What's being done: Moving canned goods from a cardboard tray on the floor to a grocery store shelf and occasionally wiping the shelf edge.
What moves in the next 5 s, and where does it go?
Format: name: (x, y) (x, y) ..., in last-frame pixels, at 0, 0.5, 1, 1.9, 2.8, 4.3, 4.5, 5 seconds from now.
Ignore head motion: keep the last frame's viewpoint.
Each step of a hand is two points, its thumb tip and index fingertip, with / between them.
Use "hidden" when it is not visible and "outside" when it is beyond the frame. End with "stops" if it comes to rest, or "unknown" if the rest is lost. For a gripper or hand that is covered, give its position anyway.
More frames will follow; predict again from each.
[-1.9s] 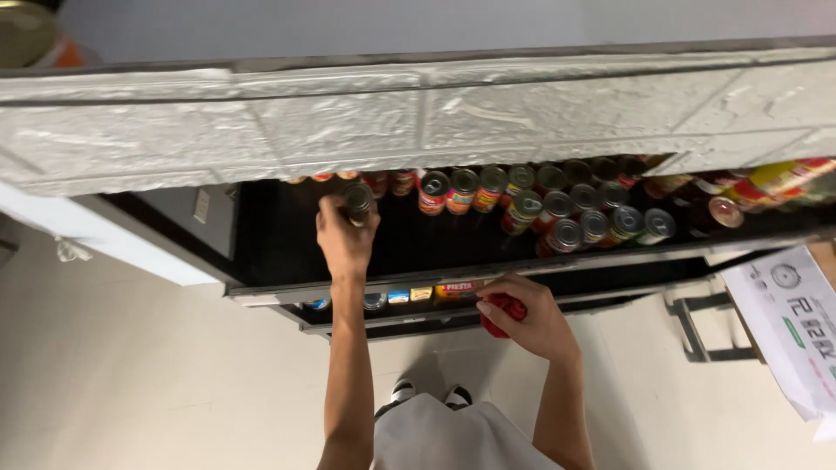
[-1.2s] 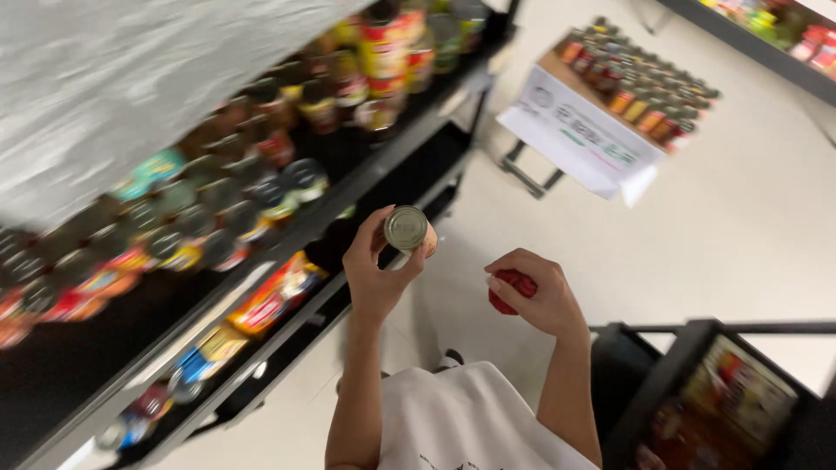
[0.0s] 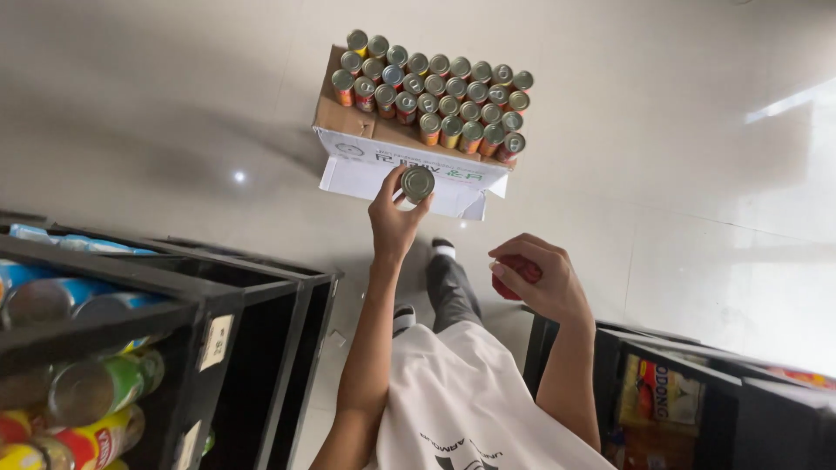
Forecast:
red cloth: (515, 275) (501, 237) (490, 234) (204, 395) outside outside outside outside
yellow-orange can with plain gold lid: (417, 184) (407, 195) (406, 208) (380, 134) stops
left hand: (431, 195)/(407, 166) (419, 192)/(400, 173) (410, 207)/(387, 183) (179, 441)/(103, 445) outside outside outside outside
right hand: (495, 266)/(496, 255) (482, 230)/(485, 221) (471, 228)/(473, 220) (189, 419)/(176, 413) outside outside outside outside

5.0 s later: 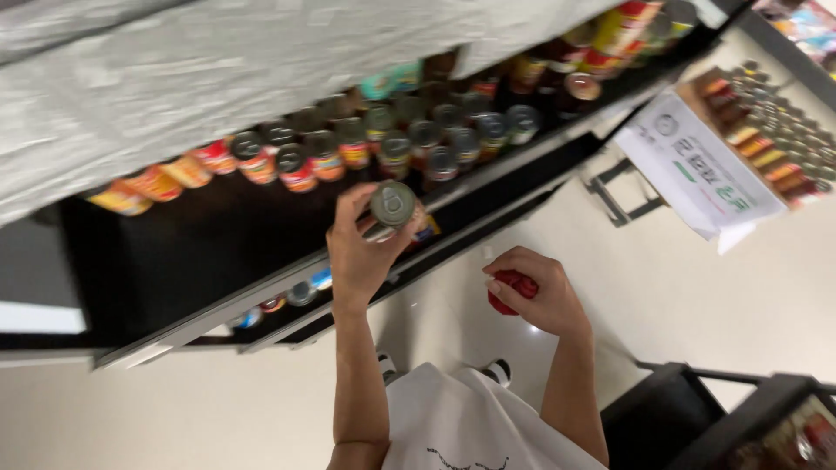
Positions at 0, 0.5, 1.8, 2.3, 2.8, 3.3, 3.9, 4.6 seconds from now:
red cloth: (511, 291) (776, 361) outside outside outside outside (761, 242) (727, 205)
red-orange pull-tab can: (393, 208) (785, 255) outside outside (802, 205) outside stops
left hand: (415, 218)/(374, 186) (741, 280)/(725, 225) outside (818, 230)/(817, 206) (755, 229)/(757, 201) (740, 209)/(725, 191) (686, 258)/(659, 242) (707, 175)/(635, 133)
right hand: (494, 287)/(491, 270) (757, 340)/(759, 329) outside outside outside outside (747, 253)/(731, 243) (742, 166)/(700, 137)

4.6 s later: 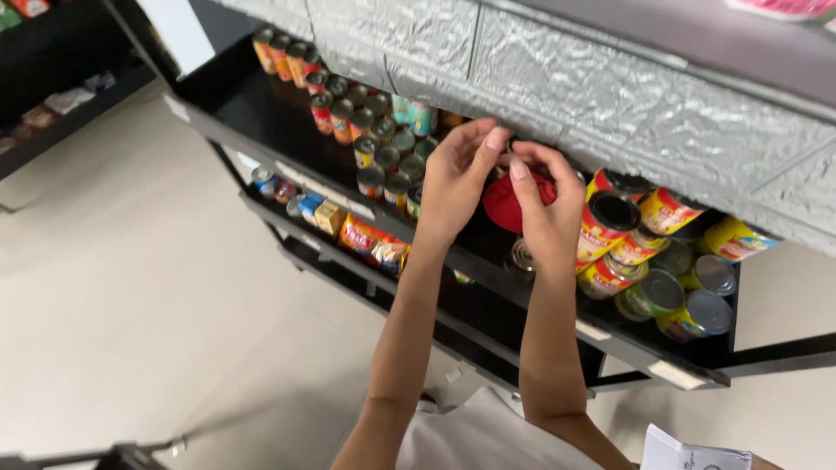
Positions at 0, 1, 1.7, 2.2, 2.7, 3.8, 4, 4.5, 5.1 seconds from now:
red cloth: (515, 201) (494, 187) (379, 141) (342, 126) (334, 139) outside outside outside outside
red pull-tab can: (321, 112) (321, 112) (321, 112) (321, 112) (349, 123) (448, 359) (488, 448) outside outside
left hand: (491, 139)/(496, 125) (386, 57)/(388, 75) (306, 87)/(317, 82) (319, 93)/(311, 71) (342, 120)/(333, 105) (430, 399)/(487, 362) outside/(533, 447) outside outside
right hand: (516, 164)/(517, 147) (521, 160)/(521, 160) (381, 122)/(384, 126) (339, 111)/(346, 112) (331, 125)/(339, 127) outside outside outside outside

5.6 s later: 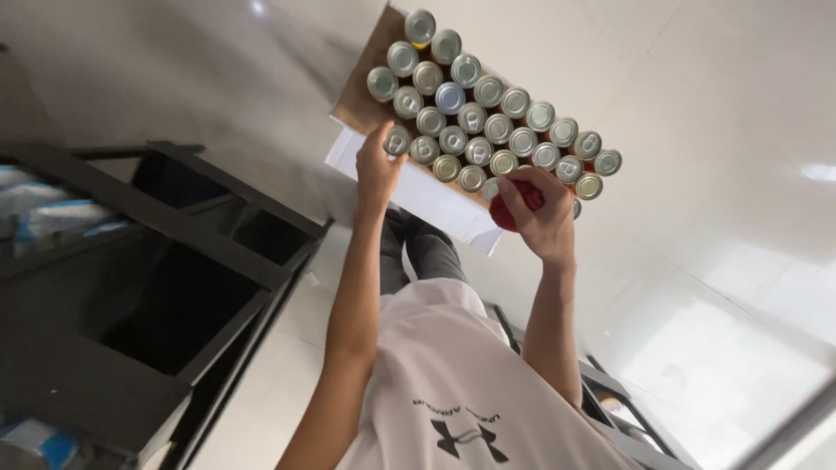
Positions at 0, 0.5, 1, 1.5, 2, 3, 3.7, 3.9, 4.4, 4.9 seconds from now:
red cloth: (515, 205) (442, 175) (122, 308) outside outside outside outside outside outside outside
red pull-tab can: (396, 140) (334, 24) stops
left hand: (406, 148)/(391, 116) (369, 172)/(347, 138) (132, 342)/(82, 328) outside outside outside unknown
right hand: (502, 183)/(506, 179) (423, 162)/(428, 154) (89, 325)/(86, 308) outside outside outside outside outside outside outside

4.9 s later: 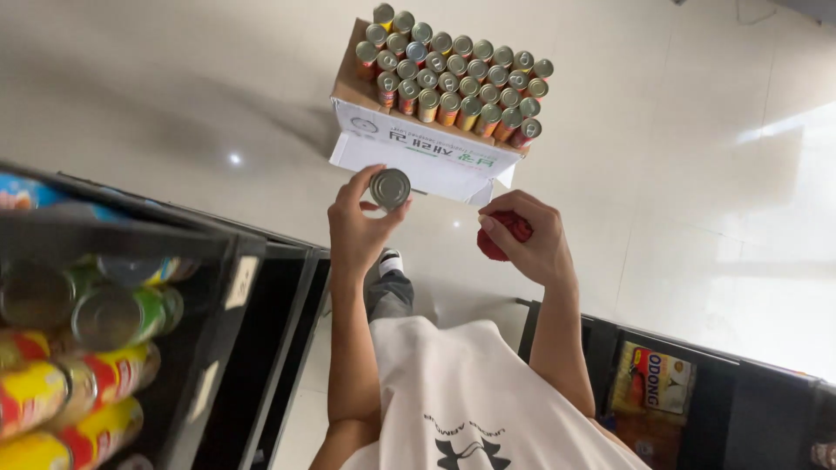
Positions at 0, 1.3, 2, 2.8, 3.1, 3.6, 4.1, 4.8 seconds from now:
red cloth: (503, 235) (456, 141) (335, 245) outside outside outside outside outside
orange can with plain lid: (389, 189) (365, 163) hidden hidden hidden hidden hidden hidden
left hand: (409, 199)/(385, 164) (368, 163)/(353, 139) (304, 283)/(271, 270) outside outside outside unknown
right hand: (484, 221)/(488, 213) (436, 136)/(437, 130) (313, 257)/(309, 246) outside outside outside unknown

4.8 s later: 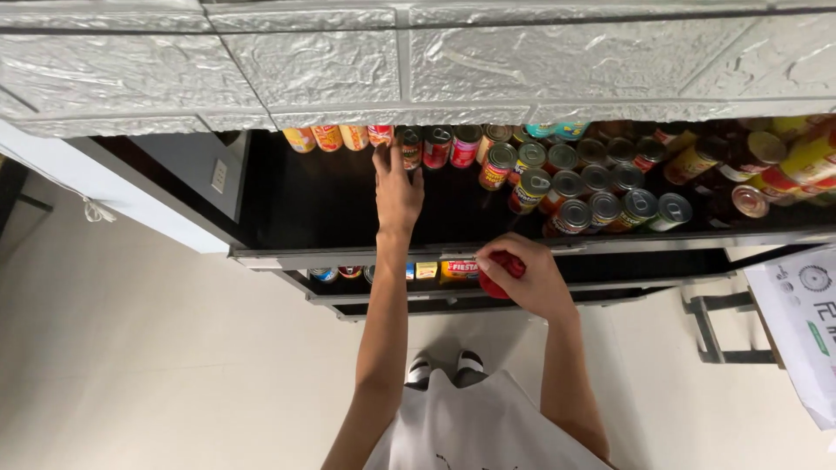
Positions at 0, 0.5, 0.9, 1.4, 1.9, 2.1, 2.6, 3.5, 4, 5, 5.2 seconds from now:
red cloth: (500, 274) (513, 274) (619, 318) outside outside outside outside outside outside outside outside
orange and white pull-tab can: (409, 146) (415, 169) (541, 249) outside outside outside outside outside outside hidden hidden
left hand: (422, 170)/(398, 144) (425, 172)/(403, 174) (537, 252)/(519, 211) outside outside outside outside outside outside outside outside
right hand: (481, 263)/(483, 254) (492, 263)/(496, 255) (599, 303)/(605, 292) outside outside outside outside outside outside outside outside

